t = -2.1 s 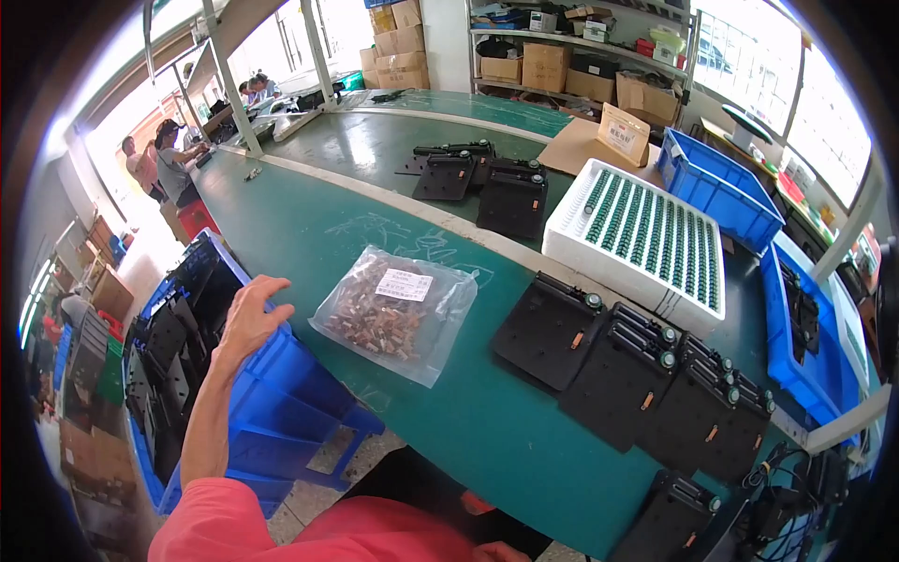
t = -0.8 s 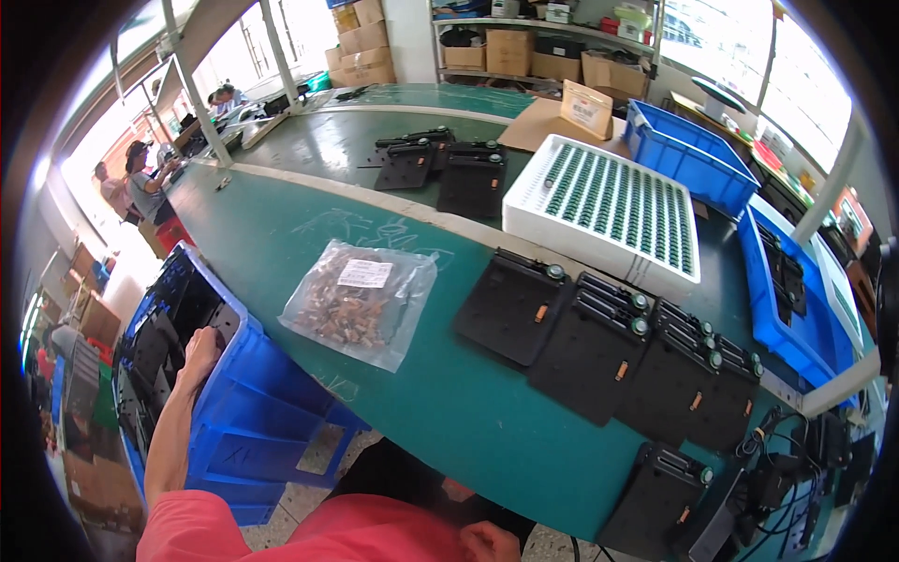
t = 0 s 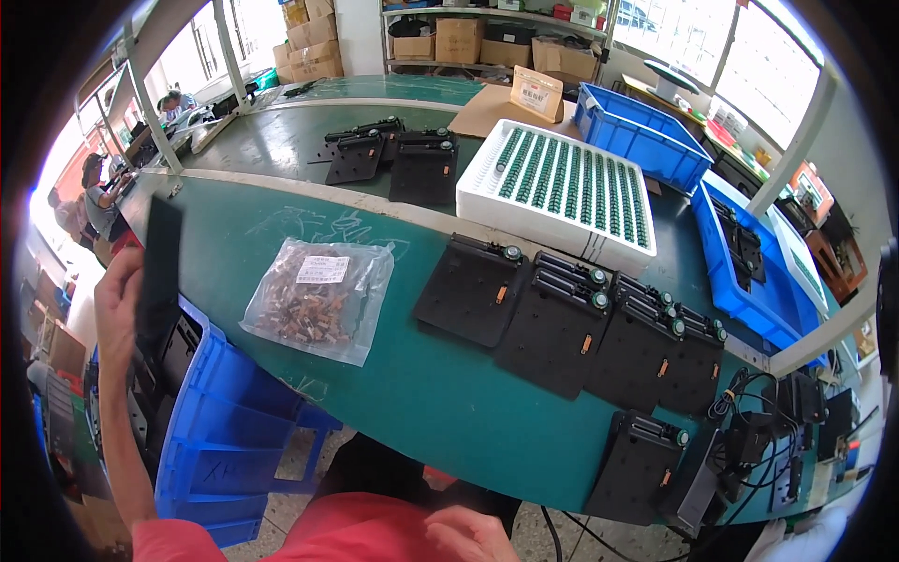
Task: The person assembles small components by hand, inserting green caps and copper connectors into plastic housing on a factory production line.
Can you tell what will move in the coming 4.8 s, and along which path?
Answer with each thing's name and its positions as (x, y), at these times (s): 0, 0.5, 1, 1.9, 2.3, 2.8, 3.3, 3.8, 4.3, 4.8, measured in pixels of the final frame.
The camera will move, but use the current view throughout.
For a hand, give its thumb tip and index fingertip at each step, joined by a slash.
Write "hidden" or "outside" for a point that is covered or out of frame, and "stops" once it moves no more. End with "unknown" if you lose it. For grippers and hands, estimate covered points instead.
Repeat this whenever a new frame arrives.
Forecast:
black plastic housing plate: (159, 274) (518, 403) (518, 412) (519, 425) (491, 427) (476, 436) stops
left hand: (140, 269)/(148, 266) (488, 459)/(492, 444) (497, 358)/(514, 333) (505, 368)/(516, 369) (533, 392)/(542, 399) (530, 416)/(525, 406) (515, 179)/(527, 171) (520, 174)/(524, 176) (516, 173)/(519, 174) (519, 168)/(516, 165)
right hand: (427, 535)/(423, 518) (513, 458)/(511, 429) (519, 461)/(515, 436) (516, 479)/(531, 447) (470, 506)/(516, 466) (471, 497)/(453, 499) (480, 488)/(457, 496) (460, 502)/(454, 505) (455, 511)/(454, 509) (457, 512)/(452, 511)

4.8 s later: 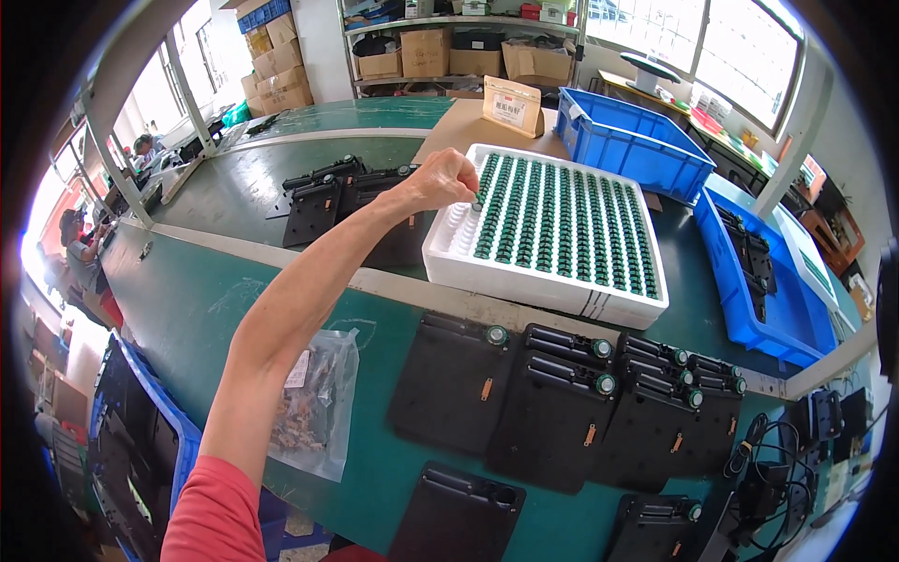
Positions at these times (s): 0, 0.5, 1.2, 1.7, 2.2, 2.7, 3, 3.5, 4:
round green cap with silver top: (476, 205) (508, 437) (528, 546) (516, 527) (512, 527) (506, 525) (505, 523) (503, 478) (508, 491)
left hand: (471, 199)/(468, 196) (492, 440)/(499, 428) (519, 553)/(530, 539) (495, 535)/(533, 524) (496, 539)/(528, 521) (487, 536)/(519, 521) (487, 531)/(519, 516) (486, 485)/(512, 474) (488, 495)/(517, 485)
right hand: outside outside (532, 556)/(542, 542) (531, 544)/(537, 532) (516, 540)/(528, 525) (513, 537)/(518, 529) (513, 534)/(516, 527) (517, 548)/(521, 545) (514, 547)/(519, 543)

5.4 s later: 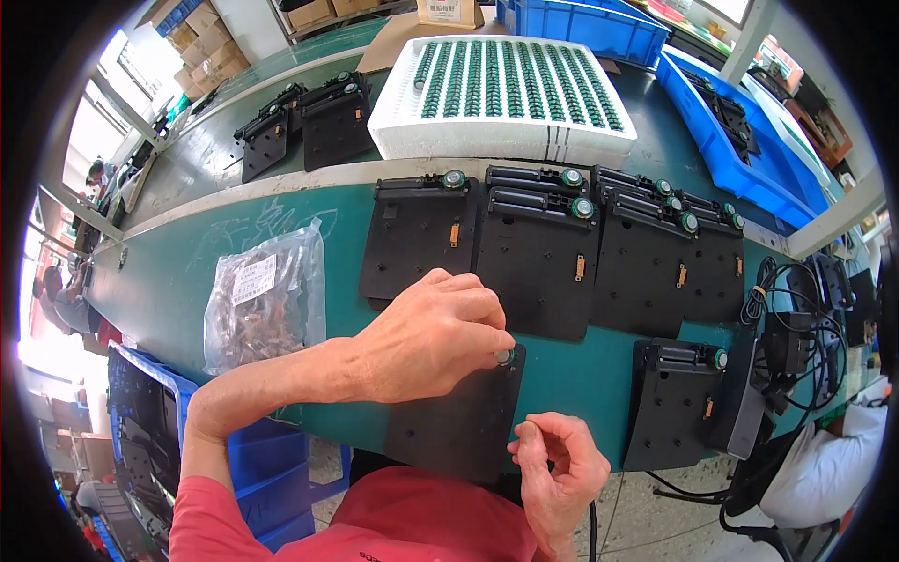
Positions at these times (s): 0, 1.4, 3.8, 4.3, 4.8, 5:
clear bag of copper connectors: (264, 301) (264, 301) (264, 301) (264, 301) (266, 315) (277, 319)
left hand: (482, 360)/(505, 351) (474, 354)/(504, 344) (297, 371)/(292, 356) (290, 359)/(289, 336) (270, 319)/(246, 269) (278, 317)/(255, 269)

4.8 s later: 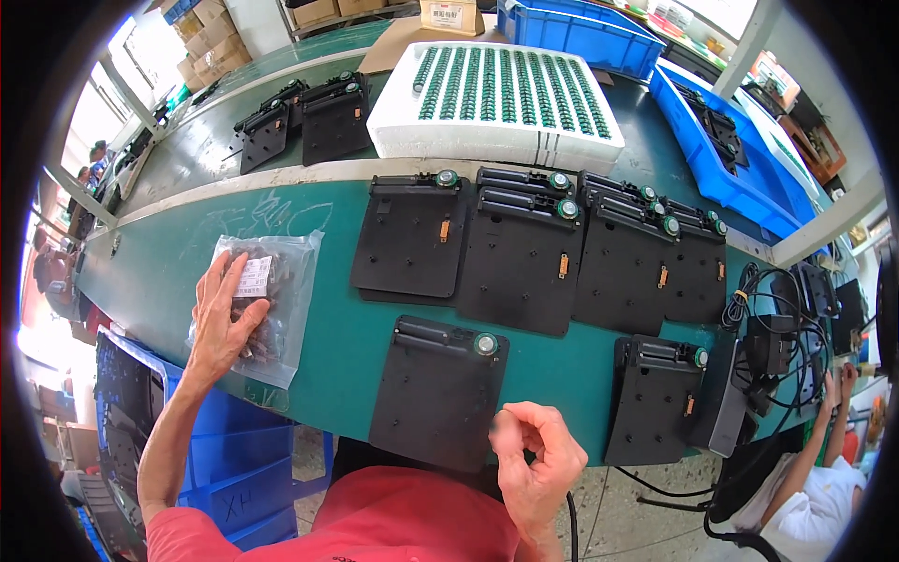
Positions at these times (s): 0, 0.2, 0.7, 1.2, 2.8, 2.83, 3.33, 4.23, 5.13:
clear bag of copper connectors: (258, 303) (269, 307) (298, 315) (300, 309) (273, 326) (273, 325) (282, 324) (290, 318) (277, 323)
left hand: (262, 308)/(240, 258) (269, 306)/(250, 258) (278, 318)/(270, 259) (254, 296)/(240, 257) (214, 306)/(214, 280) (213, 306)/(214, 280) (219, 312)/(220, 283) (241, 296)/(244, 271) (232, 303)/(234, 268)
right hand: (504, 417)/(508, 411) (498, 415)/(504, 409) (427, 406)/(422, 380) (328, 391)/(330, 340) (315, 357)/(309, 344) (315, 355)/(310, 344) (334, 353)/(328, 340) (342, 357)/(341, 341) (313, 360)/(298, 309)

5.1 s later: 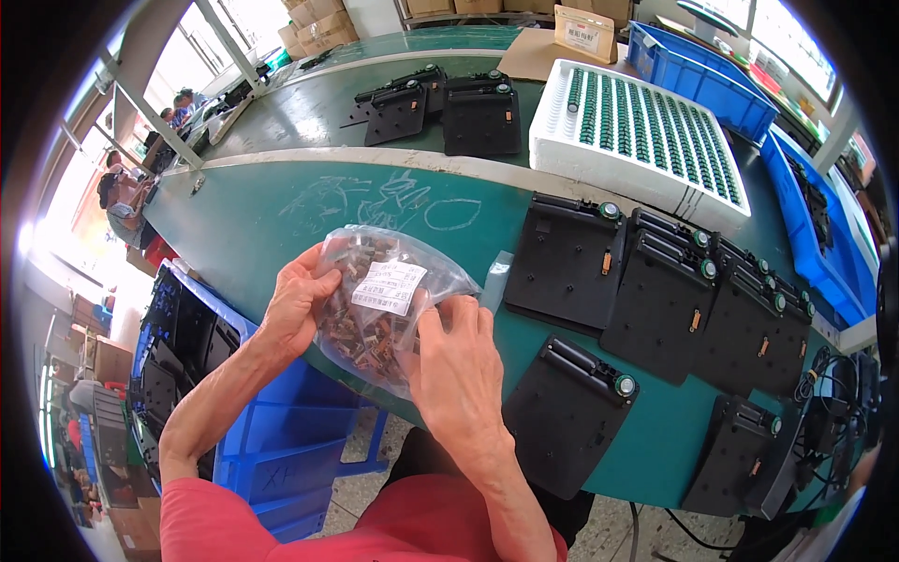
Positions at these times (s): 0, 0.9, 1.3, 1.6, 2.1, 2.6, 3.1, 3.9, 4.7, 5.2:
handful of copper connectors: hidden hidden hidden hidden (458, 302) (528, 349) (660, 426) (663, 417) stops
left hand: (340, 275)/(348, 239) (335, 267)/(345, 244) (332, 266)/(340, 243) (334, 266)/(343, 244) (335, 267)/(345, 245) (335, 268)/(342, 244) (324, 265)/(332, 244) (520, 487)/(549, 468) (552, 481)/(566, 463) (549, 482)/(565, 464)
right hand: (429, 357)/(427, 301) (409, 352)/(409, 312) (421, 350)/(420, 324) (420, 345)/(419, 327) (446, 332)/(446, 307) (521, 356)/(527, 327) (648, 425)/(663, 408) (647, 441)/(664, 426) (640, 433)/(652, 423) (665, 441)/(677, 429)

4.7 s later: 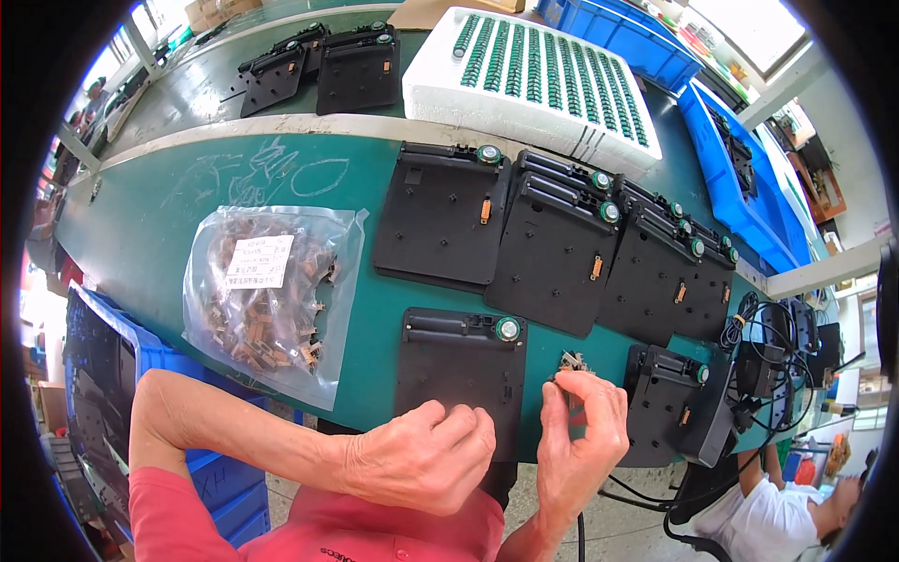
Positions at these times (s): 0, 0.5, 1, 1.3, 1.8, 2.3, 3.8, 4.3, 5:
single copper connector: hidden (577, 392) (540, 398) (531, 402) (526, 400) (534, 398) (515, 384) stops
left hand: (461, 451)/(471, 432) (457, 452)/(471, 433) (455, 451)/(470, 434) (454, 455)/(471, 433) (455, 459)/(471, 433) (461, 460)/(477, 433) (463, 470)/(475, 444) (449, 469)/(463, 447) (447, 467)/(462, 447)
right hand: (548, 391)/(560, 381) (577, 399)/(588, 386) (531, 411)/(549, 395) (532, 408)/(541, 396) (535, 401)/(540, 393) (542, 406)/(547, 393) (518, 403)/(526, 394) (524, 409)/(532, 380) (533, 410)/(527, 379)

